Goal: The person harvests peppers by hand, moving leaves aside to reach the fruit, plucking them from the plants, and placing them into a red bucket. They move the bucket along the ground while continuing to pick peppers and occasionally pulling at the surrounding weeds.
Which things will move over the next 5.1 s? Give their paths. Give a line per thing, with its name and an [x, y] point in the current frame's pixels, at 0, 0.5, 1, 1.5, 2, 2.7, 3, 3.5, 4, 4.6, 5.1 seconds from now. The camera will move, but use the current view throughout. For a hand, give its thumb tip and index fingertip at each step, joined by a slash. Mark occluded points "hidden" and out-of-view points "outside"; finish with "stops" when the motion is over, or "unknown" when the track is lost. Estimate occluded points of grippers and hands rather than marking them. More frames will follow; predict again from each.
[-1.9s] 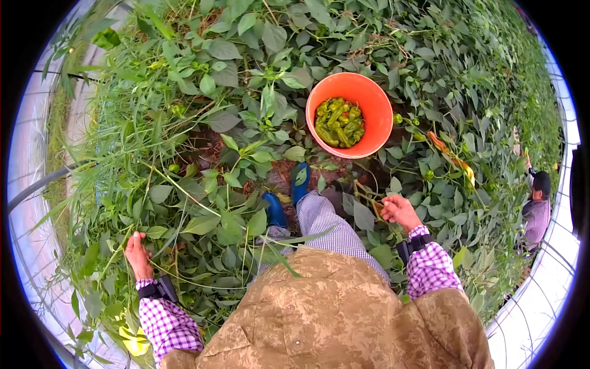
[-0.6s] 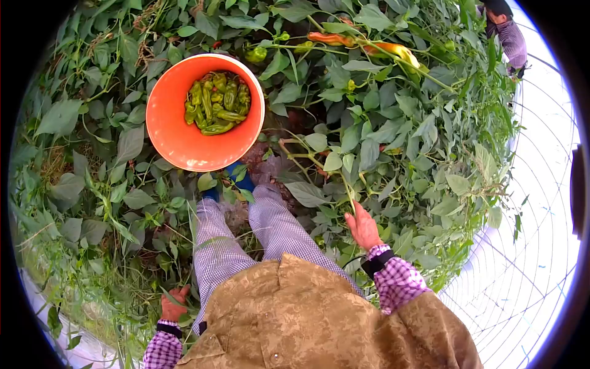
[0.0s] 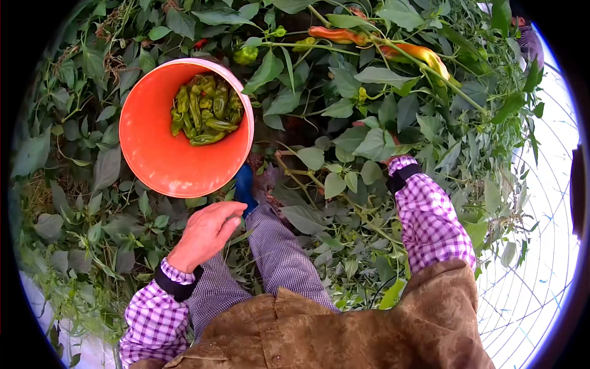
long green pepper with brown tip: hidden hidden hidden hidden hidden [437, 141] [437, 141] [433, 125] [498, 113] [531, 289] hidden
leafy pepper plant branch: [406, 60] [402, 58] [412, 83] [445, 83] [470, 93] [434, 84] [430, 87] [422, 78] stops
left hand: [235, 222]/[241, 208] [286, 199]/[288, 188] [430, 151]/[443, 123] [461, 137]/[470, 130] [437, 148]/[442, 139] [403, 166]/[419, 150] [407, 174]/[416, 163] [408, 171]/[419, 161] [436, 188]/[439, 170] [437, 202]/[466, 199] [435, 198]/[468, 176]
right hand: [361, 147]/[357, 139] [371, 158]/[371, 147] [348, 154]/[349, 142] [352, 157]/[354, 143] [422, 295]/[411, 280] [477, 123]/[468, 118] [414, 142]/[431, 128] [427, 134]/[433, 132] [464, 145]/[457, 137] [498, 308]/[501, 283] [429, 255]/[416, 248]

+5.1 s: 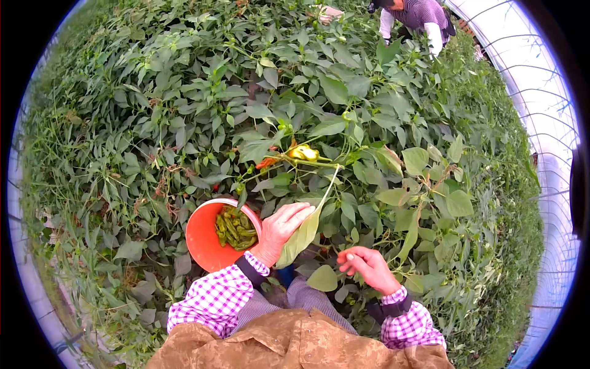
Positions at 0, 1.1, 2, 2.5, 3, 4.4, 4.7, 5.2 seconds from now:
yellow-green pepper with orange tip: [303, 153] [413, 176] [365, 290] hidden hidden hidden hidden hidden
tall pale broad-leaved weed: [426, 184] [426, 184] [426, 184] [426, 184] [478, 210] hidden hidden hidden
leafy pepper plant branch: [313, 159] [299, 161] [310, 130] [310, 130] [310, 130] [313, 120] [295, 123] [296, 121]
left hand: [302, 222]/[308, 205] [282, 223]/[287, 208] [290, 230]/[296, 219] [323, 252]/[320, 246] [367, 218]/[371, 202] [326, 214]/[318, 215] [307, 229]/[307, 225] [308, 234]/[306, 232]
right hand: [351, 254]/[345, 254] [425, 211]/[422, 226] [382, 304]/[381, 298] [407, 325]/[400, 317] [455, 202]/[461, 197] [536, 242]/[535, 227] [535, 219]/[529, 206] [489, 165]/[483, 162]

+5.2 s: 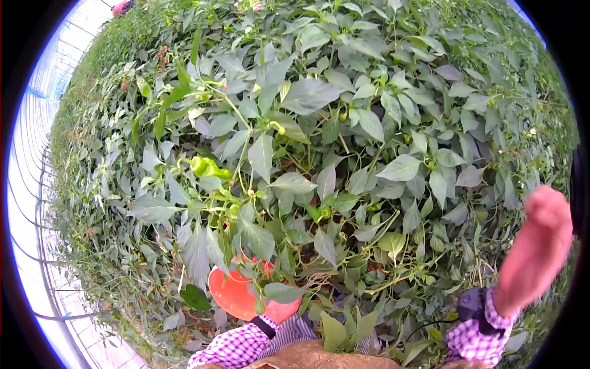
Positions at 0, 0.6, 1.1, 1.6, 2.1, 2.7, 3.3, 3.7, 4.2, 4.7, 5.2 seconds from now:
leafy pepper plant branch: [226, 189] hidden hidden hidden hidden [178, 219] [165, 224] [166, 226] [186, 203] stops
right hand: [555, 224]/[541, 217] [341, 213]/[359, 204] [372, 247]/[387, 242] [375, 263]/[386, 250] [349, 208]/[348, 200] [191, 237]/[194, 218] [222, 239]/[217, 221] [285, 177]/[297, 166] [310, 185]/[320, 175] [309, 199]/[314, 185] [325, 176]/[322, 176]

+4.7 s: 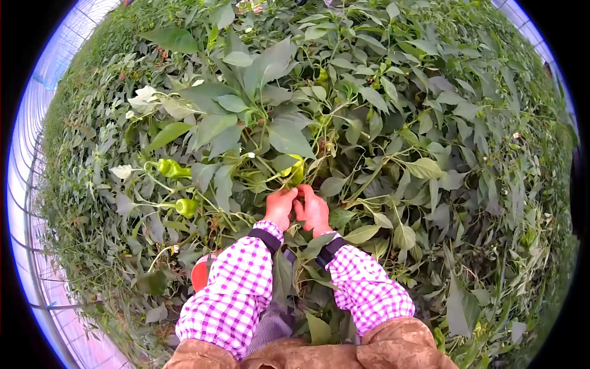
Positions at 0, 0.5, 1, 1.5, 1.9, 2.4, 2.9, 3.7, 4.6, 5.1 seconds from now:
red plastic bucket: [212, 277] [212, 277] [212, 277] [212, 277] [212, 277] [212, 277] [212, 277] [212, 277] [240, 274] [198, 285]
plump light green pepper: [296, 172] [296, 172] [296, 172] [292, 200] [297, 195] [297, 177] [363, 132] [364, 211] hidden hidden
left hand: [295, 188]/[297, 188] [291, 191]/[291, 187] [282, 197]/[285, 192] [291, 212]/[287, 202] [294, 210]/[292, 202] [293, 199]/[293, 197] [288, 185]/[293, 183] [271, 243]/[279, 225] [232, 306]/[235, 304] [191, 322]/[195, 320]
right hand: [295, 200]/[301, 186] [312, 179]/[309, 179] [313, 194]/[305, 188] [305, 174]/[296, 172] [299, 175]/[285, 176] [308, 183]/[302, 173] [350, 147]/[356, 137] [364, 230]/[404, 194] [272, 315]/[261, 303] [279, 304]/[269, 291]

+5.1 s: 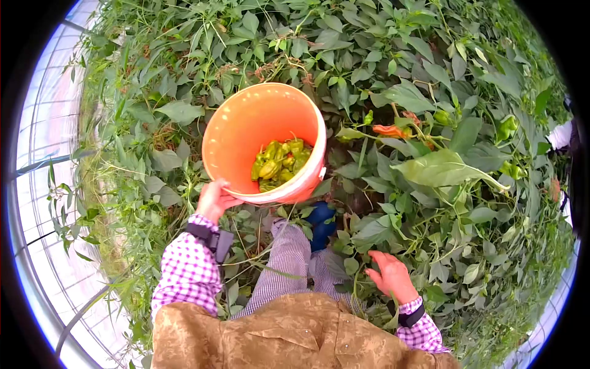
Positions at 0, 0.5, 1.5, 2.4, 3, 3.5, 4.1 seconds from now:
red plastic bucket: [265, 144] [140, 203] [55, 64] outside outside outside outside
left hand: [226, 181]/[230, 182] [125, 259]/[132, 251] [33, 161]/[40, 148] unknown
right hand: [369, 271]/[372, 251] [383, 289]/[388, 269] [390, 191]/[398, 161] [306, 19]/[313, 12] [355, 45]/[360, 39] [354, 43]/[357, 37] [348, 36]/[349, 30]

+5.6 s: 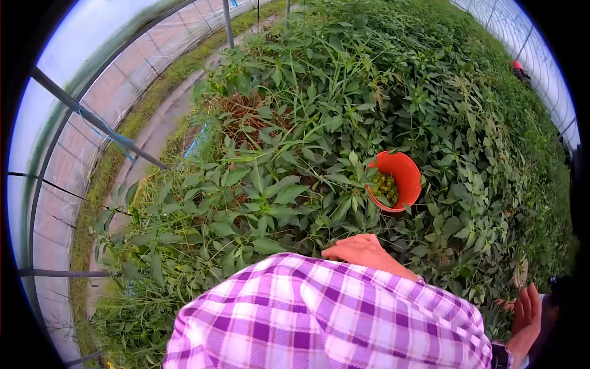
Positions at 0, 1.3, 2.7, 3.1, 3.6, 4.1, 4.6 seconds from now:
small green pepper: hidden hidden [247, 211] [247, 211] [250, 220] [260, 227] [267, 229]
left hand: [471, 310]/[480, 287] [488, 321]/[507, 287] [237, 247]/[232, 232] [237, 252]/[233, 242] [243, 250]/[244, 243] [249, 249]/[247, 244] [248, 243]/[246, 233]
right hand: [336, 272]/[332, 253] [322, 263]/[313, 252] [338, 260]/[336, 254] [297, 243]/[295, 240] [253, 242]/[247, 234] [259, 247]/[256, 233] [263, 245]/[265, 243]

